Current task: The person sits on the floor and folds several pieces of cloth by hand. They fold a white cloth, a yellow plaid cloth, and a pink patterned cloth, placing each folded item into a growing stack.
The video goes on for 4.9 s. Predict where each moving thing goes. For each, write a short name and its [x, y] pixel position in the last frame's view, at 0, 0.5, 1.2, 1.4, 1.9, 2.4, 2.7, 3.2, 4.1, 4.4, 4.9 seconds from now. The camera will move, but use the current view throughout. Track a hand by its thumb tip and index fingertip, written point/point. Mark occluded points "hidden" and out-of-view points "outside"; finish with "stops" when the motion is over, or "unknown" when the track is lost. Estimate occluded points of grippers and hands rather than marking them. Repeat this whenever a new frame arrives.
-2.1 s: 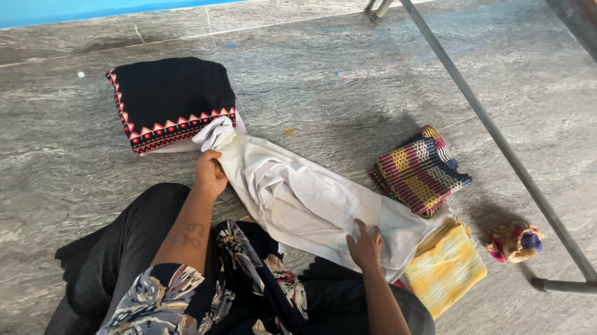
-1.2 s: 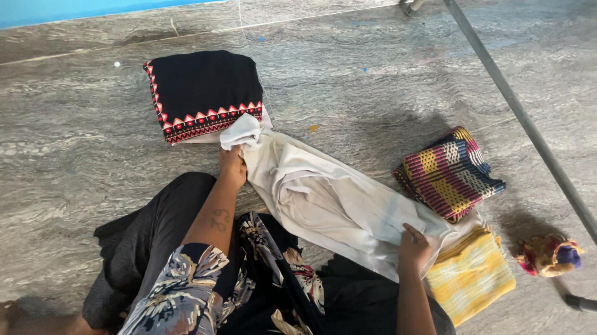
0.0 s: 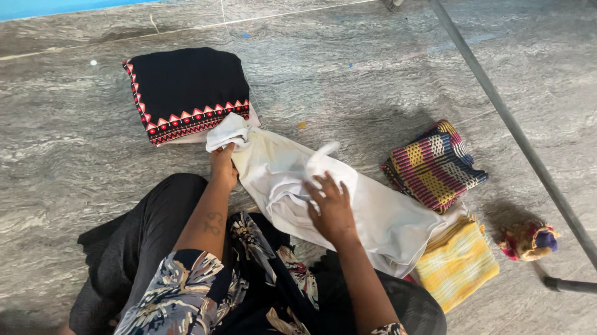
white shirt-like cloth: [325, 197] [324, 198] [345, 206] [344, 206] [345, 207] [343, 201] [344, 204] [318, 199] [317, 190] [320, 191] [334, 195]
left hand: [233, 144]/[227, 140] [232, 139]/[228, 136] [328, 205]/[345, 193] [307, 179]/[313, 154] [292, 220]/[302, 179] [283, 189]/[278, 163] [269, 179]/[250, 160] [273, 183]/[260, 168] [270, 166]/[268, 160] [298, 161]/[287, 138] [356, 224]/[359, 198]
right hand: [312, 203]/[308, 183] [343, 244]/[355, 221] [338, 248]/[350, 221] [337, 247]/[349, 220] [337, 248]/[350, 220] [398, 227]/[424, 216] [405, 230]/[436, 231] [334, 212]/[344, 183] [325, 245]/[330, 216] [342, 217]/[345, 205] [356, 212]/[359, 203]

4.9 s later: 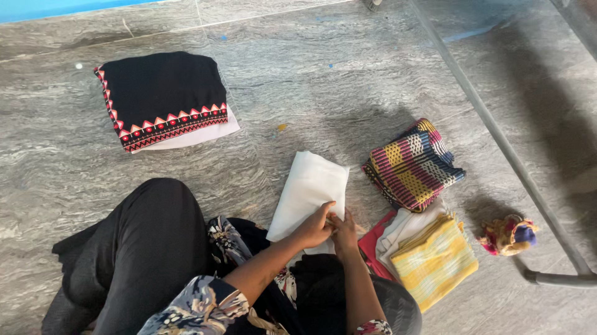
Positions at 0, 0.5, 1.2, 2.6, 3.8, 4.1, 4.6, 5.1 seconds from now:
white shirt-like cloth: [312, 197] [318, 203] [318, 213] [144, 42] [157, 83] stops
yellow plaid cloth: [436, 262] [436, 262] [436, 262] [436, 262] [436, 262] [445, 260] [446, 249] [323, 189]
left hand: [333, 226]/[336, 199] [325, 229]/[323, 183] [316, 243]/[323, 197] [186, 59]/[182, 13] [280, 224]/[275, 188] [266, 230]/[275, 188] [265, 228]/[277, 184] [260, 227]/[278, 187]
right hand: [334, 213]/[337, 204] [336, 220]/[349, 211] [328, 222]/[333, 208] [300, 258]/[319, 222] [304, 242]/[320, 213] [399, 233]/[430, 223] [441, 248]/[448, 246] [331, 236]/[331, 218]

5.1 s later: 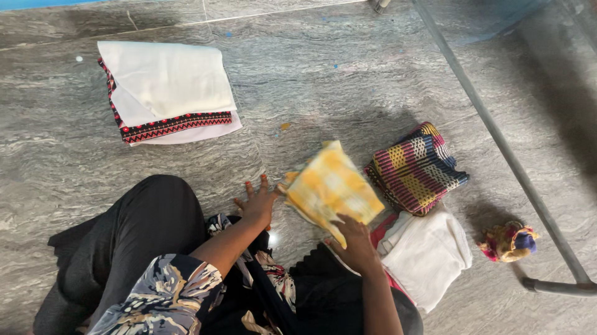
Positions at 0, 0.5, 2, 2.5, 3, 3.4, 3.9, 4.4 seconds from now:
yellow plaid cloth: [331, 191] [325, 190] [334, 201] [339, 200] [313, 178] [312, 181] [300, 178] [297, 178]
left hand: [264, 227]/[283, 187] [264, 227]/[283, 186] [262, 223]/[282, 181] [271, 222]/[279, 184] [276, 219]/[269, 188] [277, 229]/[275, 191] [285, 200]/[256, 171] [277, 192]/[269, 172]
right hand: [335, 238]/[336, 220] [348, 229]/[365, 213] [387, 220]/[385, 203] [380, 187]/[372, 162] [336, 232]/[349, 216] [332, 226]/[343, 208] [308, 233]/[307, 221] [326, 228]/[337, 208]

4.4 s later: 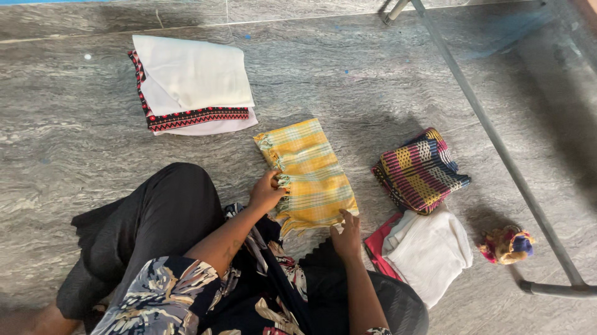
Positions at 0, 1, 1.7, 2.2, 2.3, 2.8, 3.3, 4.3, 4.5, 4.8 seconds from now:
yellow plaid cloth: [308, 175] [300, 174] [317, 199] [320, 188] [315, 182] [308, 184] [309, 184] [310, 182] [312, 183] [377, 70]
left hand: [285, 191]/[278, 172] [319, 214]/[330, 208] [278, 202]/[269, 178] [277, 182]/[289, 166] [271, 180]/[281, 160] [299, 226]/[301, 193] [279, 161]/[279, 156] [273, 173]/[271, 176] [257, 132]/[265, 140] [216, 3]/outside
right hand: [330, 228]/[341, 209] [312, 229]/[333, 203] [367, 225]/[364, 224] [357, 232]/[368, 227] [357, 233]/[374, 233] [352, 233]/[374, 221] [349, 230]/[372, 217] [317, 234]/[319, 238] [367, 203]/[358, 201] [587, 149]/[567, 128]

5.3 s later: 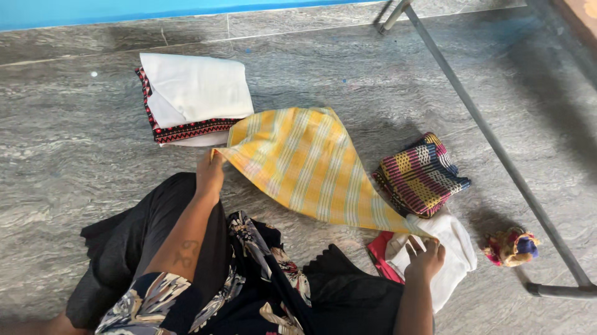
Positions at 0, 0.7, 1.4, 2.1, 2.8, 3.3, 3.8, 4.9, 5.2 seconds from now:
yellow plaid cloth: [308, 167] [319, 168] [316, 167] [328, 184] [327, 191] [329, 194] [321, 208] [338, 219] [338, 219]
left hand: [219, 153]/[223, 153] [300, 207]/[305, 206] [310, 229]/[314, 217] [291, 212]/[290, 204] [331, 236]/[334, 228] [296, 202]/[304, 190] [259, 166]/[260, 162] [301, 239]/[307, 234] [311, 230]/[314, 227]
right hand: [428, 243]/[425, 240] [344, 231]/[348, 218] [328, 230]/[330, 227] [403, 230]/[403, 229] [327, 237]/[330, 224] [331, 237]/[333, 234] [408, 233]/[401, 235] [383, 228]/[376, 227] [383, 228]/[375, 227]

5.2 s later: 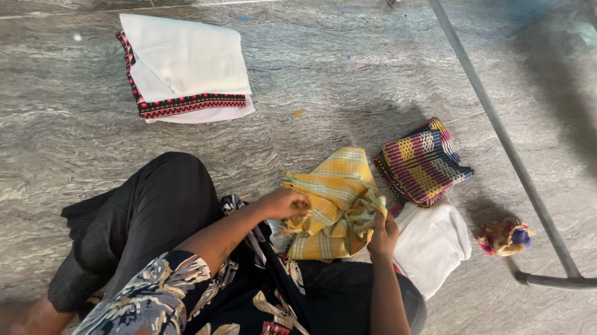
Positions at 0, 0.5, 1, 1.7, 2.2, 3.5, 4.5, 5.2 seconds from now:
left hand: [306, 214]/[310, 210] [301, 202]/[303, 185] [305, 185]/[300, 186] [308, 208]/[301, 199] [293, 170]/[290, 163] [284, 157]/[282, 158] [292, 178]/[290, 169] [284, 165]/[282, 157]
right hand: [380, 213]/[372, 211] [377, 214]/[369, 212] [380, 212]/[372, 208] [382, 211]/[374, 208] [386, 212]/[379, 211] [391, 214]/[386, 218] stops

